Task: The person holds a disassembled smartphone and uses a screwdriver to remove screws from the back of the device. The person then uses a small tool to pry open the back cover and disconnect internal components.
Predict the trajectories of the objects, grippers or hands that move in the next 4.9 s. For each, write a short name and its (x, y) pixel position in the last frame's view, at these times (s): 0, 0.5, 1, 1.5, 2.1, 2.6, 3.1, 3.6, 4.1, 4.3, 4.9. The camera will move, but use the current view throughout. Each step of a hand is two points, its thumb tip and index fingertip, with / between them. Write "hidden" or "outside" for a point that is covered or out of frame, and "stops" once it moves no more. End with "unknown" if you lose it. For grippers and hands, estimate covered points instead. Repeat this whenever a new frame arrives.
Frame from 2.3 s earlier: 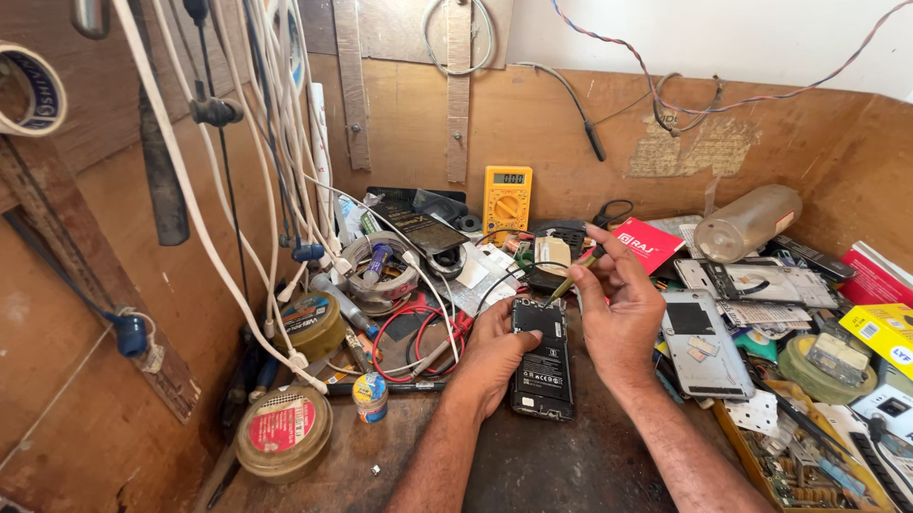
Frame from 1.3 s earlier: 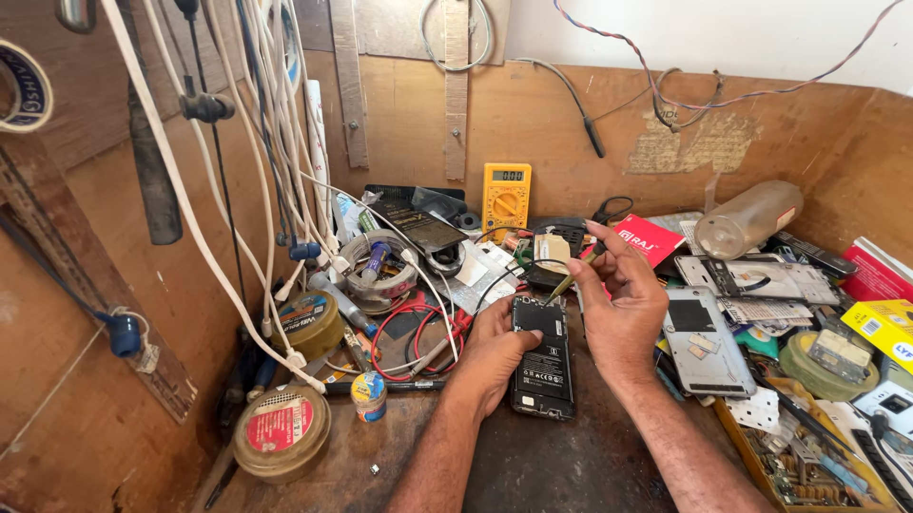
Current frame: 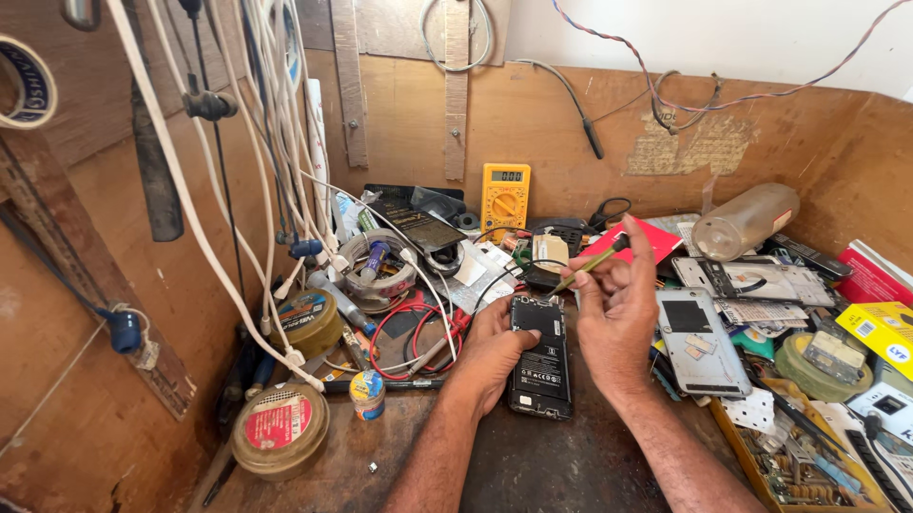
yellow-green screwdriver with black cap: (588, 266) (573, 294) (553, 293) (640, 274) (699, 262) (606, 262) (606, 274) (597, 274) (582, 273) stops
right hand: (581, 272)/(626, 219) (546, 305)/(557, 301) (546, 304)/(558, 299) (623, 286)/(636, 283) (692, 272)/(681, 265) (603, 254)/(617, 240) (600, 270)/(637, 235) (590, 273)/(624, 237) (566, 282)/(595, 232) (569, 282)/(596, 227) (569, 280)/(599, 225)

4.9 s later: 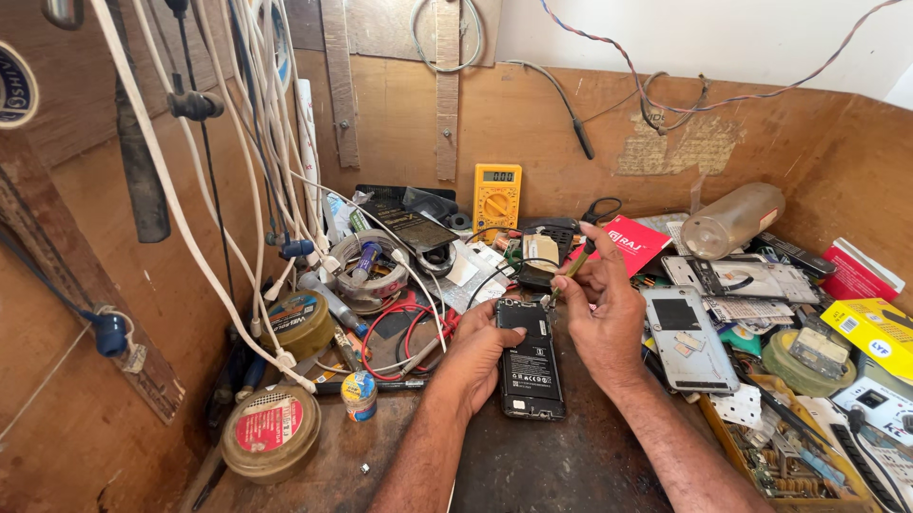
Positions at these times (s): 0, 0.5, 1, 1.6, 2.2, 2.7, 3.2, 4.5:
yellow-green screwdriver with black cap: (572, 271) (570, 266) (573, 269) (575, 273) (576, 273) (585, 268) (604, 269) (744, 269)
right hand: (558, 279)/(587, 224) (563, 270)/(584, 221) (571, 268)/(593, 225) (573, 266)/(590, 223) (571, 268)/(596, 224) (587, 270)/(617, 218) (602, 269)/(650, 219) (731, 263)/(724, 264)

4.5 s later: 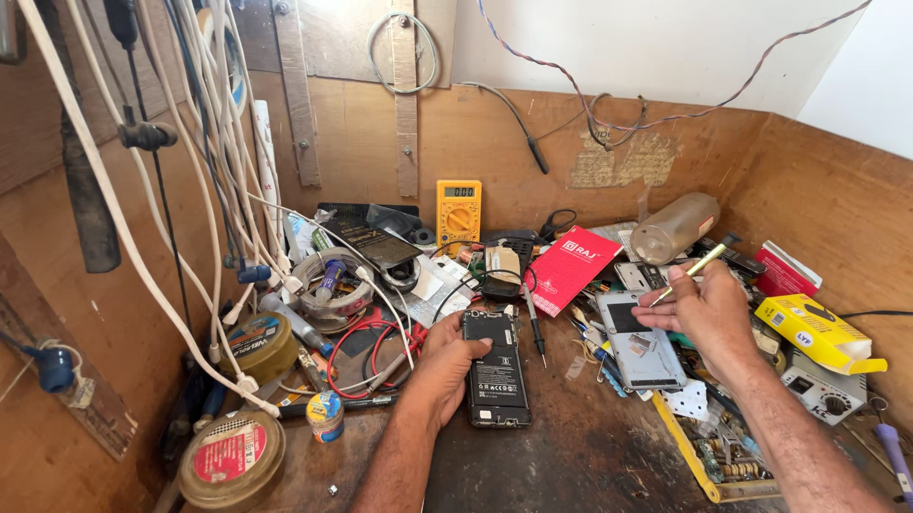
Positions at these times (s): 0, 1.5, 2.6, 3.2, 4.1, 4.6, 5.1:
yellow-green screwdriver with black cap: (689, 274) (561, 288) (538, 298) (525, 300) (529, 303) stops
right hand: (677, 269)/(672, 270) (544, 298)/(599, 240) (524, 318)/(557, 260) (514, 322)/(535, 261) (519, 307)/(539, 259) (527, 310)/(543, 262) (523, 303)/(542, 260)

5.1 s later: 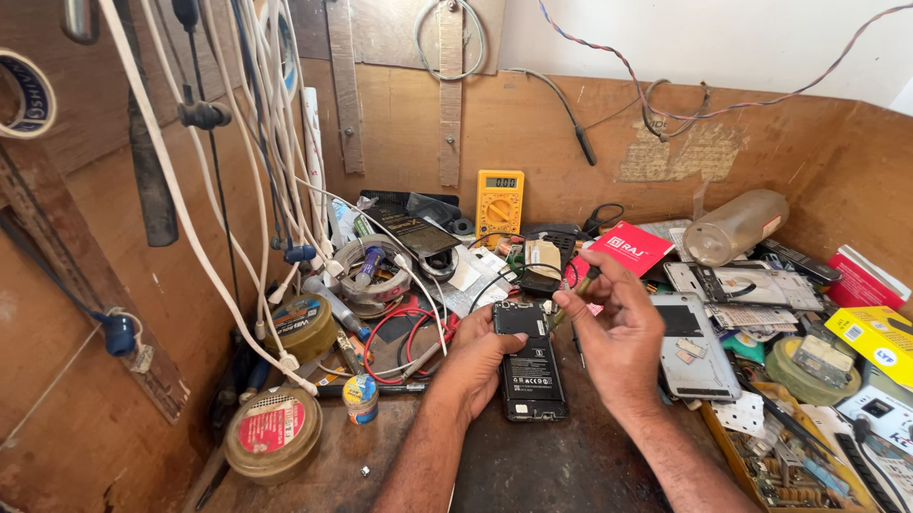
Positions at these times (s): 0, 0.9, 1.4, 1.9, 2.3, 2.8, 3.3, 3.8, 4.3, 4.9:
yellow-green screwdriver with black cap: (573, 296) (573, 296) (573, 295) (574, 296) (590, 284) (570, 320) (554, 320) (591, 298) (712, 305) (606, 272)
right hand: (564, 294)/(586, 250) (579, 291)/(593, 250) (575, 292)/(588, 250) (567, 293)/(587, 246) (591, 287)/(609, 241) (552, 335)/(559, 332) (545, 335)/(564, 332) (583, 311)/(589, 299) (694, 313)/(703, 305) (588, 279)/(585, 281)

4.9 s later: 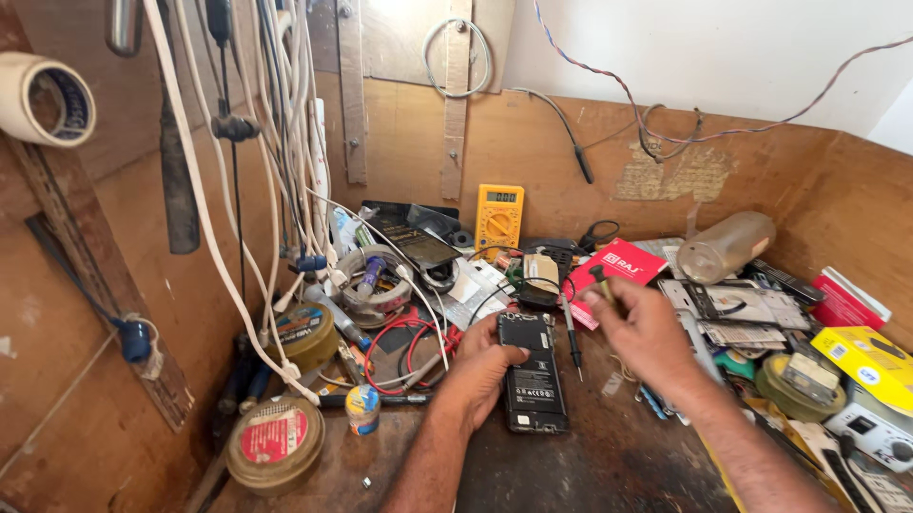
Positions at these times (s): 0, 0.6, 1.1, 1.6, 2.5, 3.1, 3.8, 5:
yellow-green screwdriver with black cap: (606, 291) (602, 301) (606, 312) (604, 311) (592, 308) (599, 306) (586, 297) (565, 343)
left hand: (525, 355)/(523, 315) (526, 354)/(528, 312) (524, 357)/(522, 308) (522, 348)/(519, 306) (519, 348)/(517, 304) (518, 347)/(515, 301) (519, 347)/(515, 300) (512, 347)/(486, 299)
right hand: (589, 297)/(586, 299) (594, 289)/(578, 289) (597, 305)/(581, 305) (602, 303)/(587, 310) (591, 308)/(592, 302) (597, 307)/(602, 302) (598, 307)/(603, 293) (556, 346)/(557, 332)

